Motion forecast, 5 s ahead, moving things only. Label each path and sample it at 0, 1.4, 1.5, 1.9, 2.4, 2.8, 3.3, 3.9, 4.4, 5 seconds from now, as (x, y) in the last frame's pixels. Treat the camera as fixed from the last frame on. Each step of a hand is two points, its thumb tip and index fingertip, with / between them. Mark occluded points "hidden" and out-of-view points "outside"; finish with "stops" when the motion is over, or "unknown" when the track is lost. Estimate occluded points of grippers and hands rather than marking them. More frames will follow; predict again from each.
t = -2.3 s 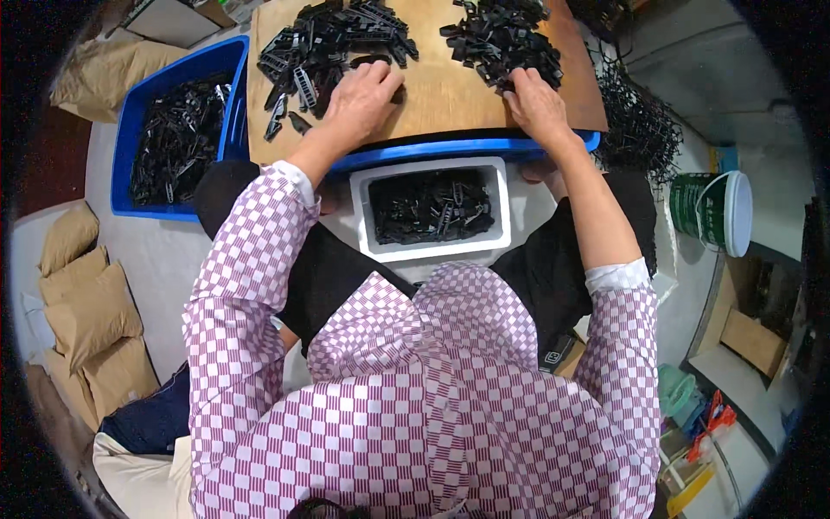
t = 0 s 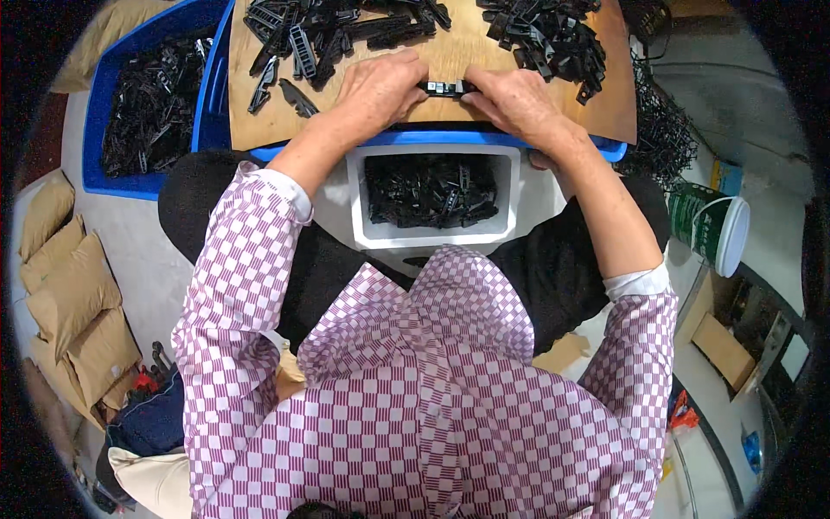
black plastic clip: hidden (435, 62) (436, 65) (445, 72) (440, 68) (436, 65) (447, 85) stops
black plastic clip: hidden hidden hidden hidden hidden hidden hidden (436, 43) (445, 54) (451, 68)
small black plastic cap: hidden (484, 57) (485, 57) (478, 66) (467, 68) hidden hidden hidden hidden hidden
small black plastic cap: hidden hidden hidden hidden hidden hidden hidden (501, 45) (491, 59) (474, 63)
left hand: (418, 92)/(411, 80) (432, 54)/(420, 44) (431, 58)/(420, 41) (431, 73)/(426, 56) (420, 70)/(420, 56) (420, 78)/(418, 66) (373, 31)/(375, 18) (443, 50)/(442, 32) (445, 56)/(441, 38) (432, 72)/(431, 59)
right hand: (469, 100)/(478, 85) (481, 58)/(487, 41) (481, 59)/(486, 41) (472, 65)/(482, 52) (471, 70)/(477, 58) (444, 75)/(455, 65) (524, 62)/(539, 54) (508, 65)/(517, 59) (502, 61)/(495, 45) (473, 65)/(469, 48)

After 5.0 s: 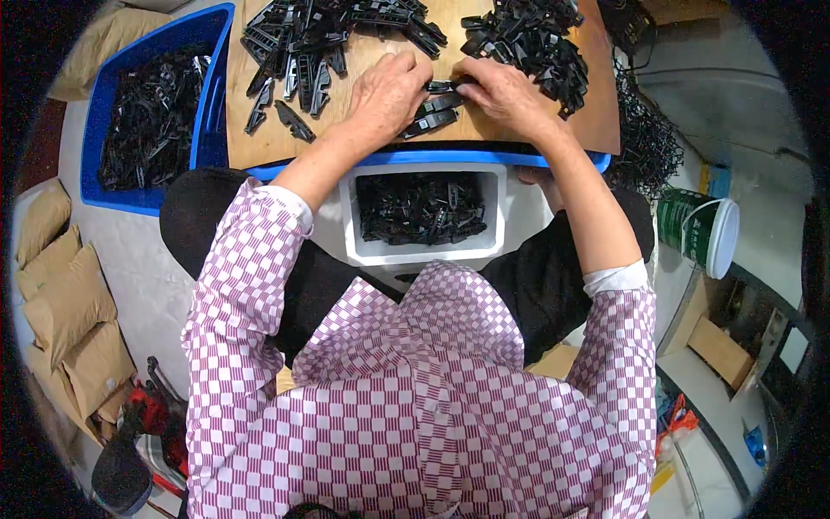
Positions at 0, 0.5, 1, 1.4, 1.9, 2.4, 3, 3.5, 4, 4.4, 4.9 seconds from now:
small black plastic cap: (462, 82) (465, 73) (473, 65) (462, 81) (476, 87) hidden hidden hidden hidden hidden hidden
left hand: (422, 91)/(421, 78) (411, 89)/(414, 70) (414, 81)/(411, 67) (420, 88)/(414, 78) (424, 100)/(418, 91) (419, 98)/(416, 87) (411, 88)/(410, 76) (417, 99)/(415, 90) (419, 105)/(414, 95) (412, 87)/(411, 77) (410, 84)/(405, 75)
right hand: (461, 84)/(457, 68) (463, 78)/(468, 69) (475, 72)/(482, 62) (468, 86)/(474, 74) (477, 94)/(482, 80) (460, 99)/(469, 91) (450, 89)/(462, 78) (467, 99)/(478, 88) (464, 108)/(474, 98) (449, 89)/(452, 79) (453, 74)/(458, 61)

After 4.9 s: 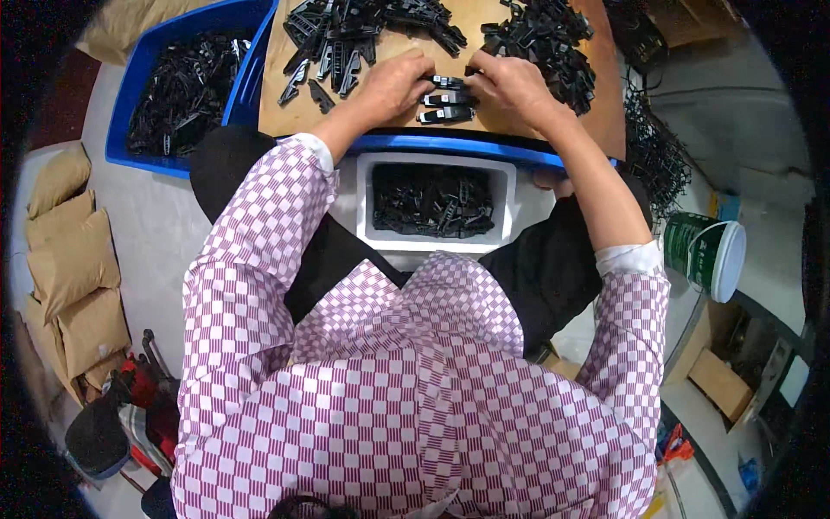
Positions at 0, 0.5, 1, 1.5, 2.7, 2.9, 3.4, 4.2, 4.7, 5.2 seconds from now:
black plastic clip: hidden hidden hidden hidden hidden hidden hidden hidden (357, 81) (408, 84)
small black plastic cap: hidden hidden hidden hidden (513, 93) (486, 97) (473, 95) hidden hidden hidden
left hand: (432, 84)/(428, 75) (441, 90)/(437, 80) (438, 96)/(435, 87) (434, 89)/(435, 78) (433, 100)/(432, 89) (421, 101)/(421, 88) (410, 106)/(405, 94) (411, 111)/(407, 100) (343, 80)/(352, 69) (400, 71)/(400, 71)
right hand: (472, 78)/(478, 66) (478, 92)/(480, 81) (479, 98)/(481, 85) (448, 93)/(457, 82) (520, 94)/(513, 78) (495, 100)/(487, 89) (480, 102)/(484, 90) (435, 112)/(443, 105) (506, 71)/(517, 62) (497, 94)/(498, 79)

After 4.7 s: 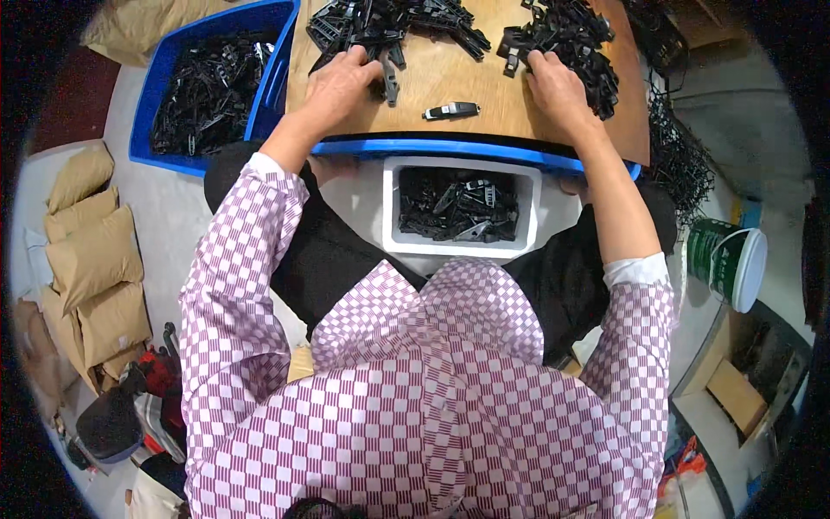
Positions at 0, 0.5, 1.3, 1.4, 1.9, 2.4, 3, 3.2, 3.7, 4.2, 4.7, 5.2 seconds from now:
black plastic clip: (376, 86) (427, 89) (468, 90) (467, 88) (469, 85) (467, 83) (469, 89) (470, 97) stops
small black plastic cap: hidden (514, 93) (497, 87) (494, 95) (493, 104) (500, 102) hidden hidden hidden hidden hidden hidden
left hand: (364, 84)/(372, 72) (420, 74)/(421, 74) (451, 95)/(453, 86) (453, 97)/(455, 85) (454, 101)/(455, 89) (454, 102)/(454, 92) (448, 96)/(451, 81) (435, 64)/(443, 49) (456, 91)/(466, 79) (453, 90)/(448, 80) (460, 95)/(454, 85) (461, 96)/(456, 88)
right hand: (527, 74)/(537, 64) (518, 97)/(519, 82) (502, 98)/(509, 86) (497, 101)/(504, 91) (498, 113)/(505, 103) (505, 113)/(511, 102) (484, 91)/(499, 82) (501, 60)/(516, 56) (514, 85)/(516, 74) (506, 87)/(512, 76) (508, 102)/(513, 92) (504, 105)/(512, 96)

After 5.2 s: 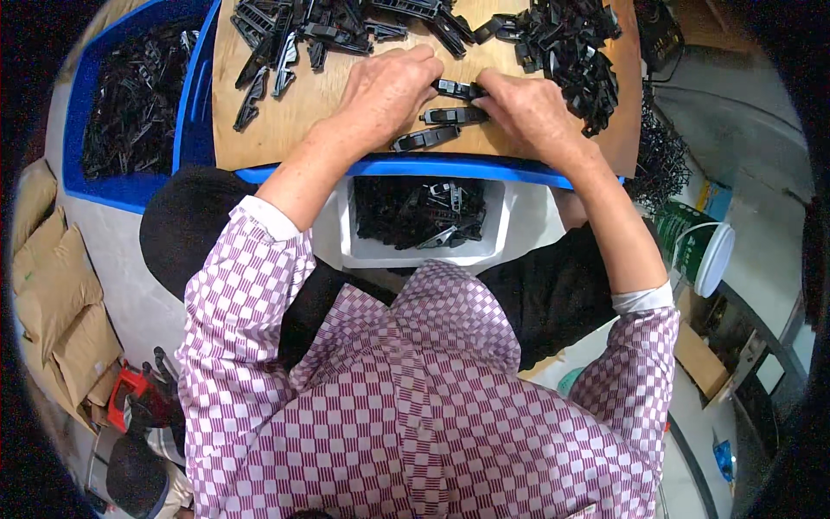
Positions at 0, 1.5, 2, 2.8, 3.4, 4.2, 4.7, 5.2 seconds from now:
black plastic clip: hidden (442, 62) (428, 46) hidden hidden hidden hidden hidden
black plastic clip: hidden hidden hidden (361, 49) (414, 108) (422, 124) (417, 119) (414, 120)
small black plastic cap: hidden hidden hidden (496, 20) (492, 28) (484, 75) (449, 96) hidden
left hand: (431, 90)/(426, 81) (418, 59)/(414, 47) (419, 56)/(422, 44) (371, 54)/(357, 35) (404, 96)/(403, 80) (409, 102)/(414, 84) (404, 90)/(406, 74) (407, 101)/(402, 88)
right hand: (482, 101)/(493, 91) (469, 66)/(484, 56) (437, 56)/(451, 43) (508, 35)/(504, 16) (488, 49)/(492, 33) (476, 81)/(488, 70) (444, 107)/(459, 93) (427, 122)/(446, 110)

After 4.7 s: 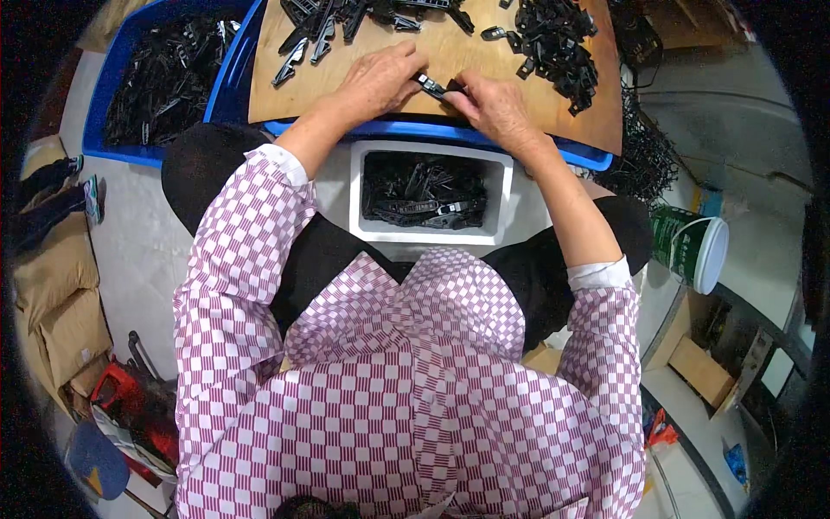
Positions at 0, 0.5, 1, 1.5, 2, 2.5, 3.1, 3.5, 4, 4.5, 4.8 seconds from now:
black plastic clip: hidden hidden (409, 22) (441, 79) (441, 71) stops
black plastic clip: hidden hidden hidden hidden hidden hidden hidden (429, 28) (450, 51) (453, 60) (445, 61)
small black plastic cap: (493, 34) (493, 34) (490, 51) (487, 68) (488, 72) (463, 79) hidden hidden hidden hidden hidden
small black plastic cap: hidden hidden hidden hidden hidden hidden hidden hidden (505, 83) (476, 63) hidden
left hand: (416, 81)/(419, 68) (419, 89)/(416, 78) (404, 39)/(400, 27) (441, 78)/(439, 71) (423, 68)/(432, 57) (429, 75)/(430, 65) (397, 24)/(403, 9) (420, 31)/(426, 17) (438, 51)/(438, 34) (435, 60)/(436, 45) (433, 63)/(433, 47)
right hand: (451, 95)/(464, 86) (436, 108)/(453, 98) (488, 37)/(484, 22) (485, 75)/(494, 61) (493, 81)/(502, 73) (464, 95)/(479, 91) (506, 65)/(520, 57) (499, 73)/(505, 61) (506, 89)/(515, 78) (479, 74)/(489, 66) (462, 71)/(475, 64)

